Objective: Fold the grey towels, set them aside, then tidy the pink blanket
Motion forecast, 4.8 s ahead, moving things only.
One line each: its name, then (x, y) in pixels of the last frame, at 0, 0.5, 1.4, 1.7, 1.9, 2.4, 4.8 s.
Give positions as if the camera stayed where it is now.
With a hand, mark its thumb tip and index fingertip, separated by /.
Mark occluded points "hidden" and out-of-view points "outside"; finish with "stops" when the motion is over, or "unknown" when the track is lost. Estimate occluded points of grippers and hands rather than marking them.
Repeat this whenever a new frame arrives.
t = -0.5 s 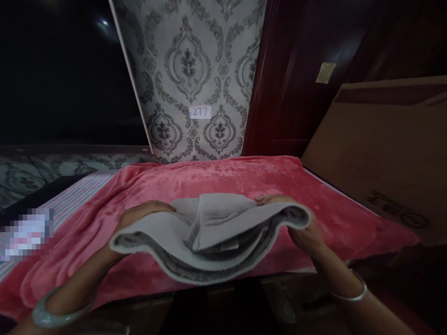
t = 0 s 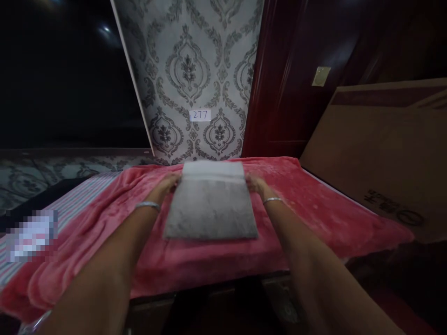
folded grey towel: (212, 214) (212, 205) (213, 204) (214, 203) (215, 203) (213, 203) (213, 209)

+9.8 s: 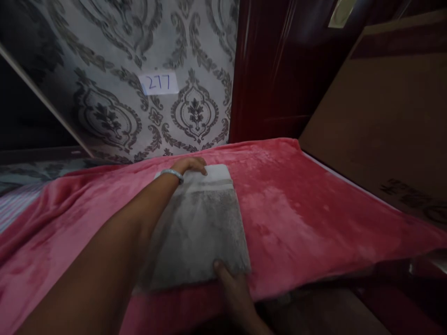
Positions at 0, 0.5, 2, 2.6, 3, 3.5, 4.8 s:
folded grey towel: (198, 225) (201, 221) (189, 223) (190, 220) (191, 226) (191, 228) (190, 236)
left hand: (206, 174)/(205, 172) (205, 172)/(206, 168) (180, 270)/(203, 251) (167, 268)/(186, 251) (171, 273)/(189, 258) (184, 265)/(187, 261) (173, 290)/(191, 274)
right hand: (215, 260)/(214, 250) (217, 259)/(212, 262) (246, 262)/(246, 237) (255, 260)/(242, 236) (237, 284)/(225, 273) (216, 303)/(198, 288) (200, 288)/(194, 293)

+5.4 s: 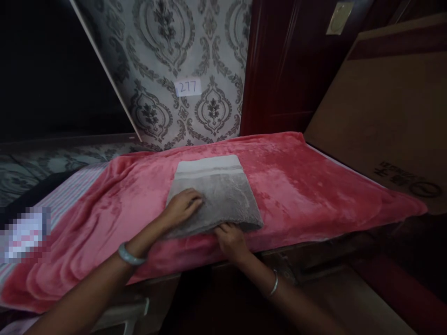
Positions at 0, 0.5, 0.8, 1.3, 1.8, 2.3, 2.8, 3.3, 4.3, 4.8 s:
left hand: (199, 200)/(204, 202) (199, 164)/(195, 165) (204, 161)/(199, 162) (211, 160)/(206, 158) (211, 160)/(205, 158) (211, 161)/(210, 154) (216, 235)/(225, 216) (214, 229)/(223, 215) (201, 226)/(215, 215) (210, 232)/(218, 216)
right hand: (218, 230)/(211, 234) (220, 233)/(212, 237) (217, 236)/(207, 237) (222, 235)/(211, 236) (221, 233)/(210, 234) (225, 240)/(211, 232) (257, 222)/(247, 202) (250, 223)/(240, 207) (242, 227)/(226, 216) (231, 218)/(224, 210)

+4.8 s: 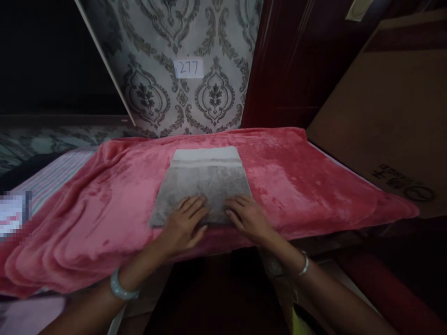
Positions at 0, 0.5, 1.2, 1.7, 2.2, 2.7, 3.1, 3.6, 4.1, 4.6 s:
folded grey towel: (205, 184) (205, 184) (205, 184) (205, 184) (205, 184) (206, 190) (199, 202) (200, 203) (200, 198) (200, 193)
left hand: (204, 225)/(213, 209) (211, 233)/(219, 212) (202, 202)/(204, 193) (192, 169)/(186, 161) (191, 169)/(182, 162) (174, 197)/(171, 185) (156, 217)/(156, 212) (162, 224)/(159, 223) (180, 227)/(180, 226) (197, 207)/(193, 201)
right hand: (226, 212)/(220, 204) (221, 204)/(213, 192) (209, 181)/(207, 170) (213, 167)/(215, 159) (219, 170)/(221, 161) (246, 204)/(247, 190) (254, 218)/(257, 212) (227, 216)/(228, 213) (218, 213)/(221, 209) (220, 216)/(219, 213)

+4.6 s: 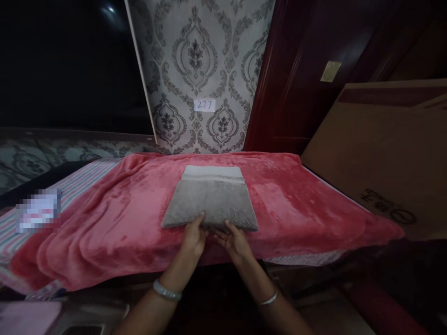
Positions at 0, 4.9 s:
folded grey towel: (212, 196) (223, 199)
left hand: (205, 213)/(201, 208) (201, 191)/(199, 187)
right hand: (225, 221)/(224, 220) (264, 181)/(262, 181)

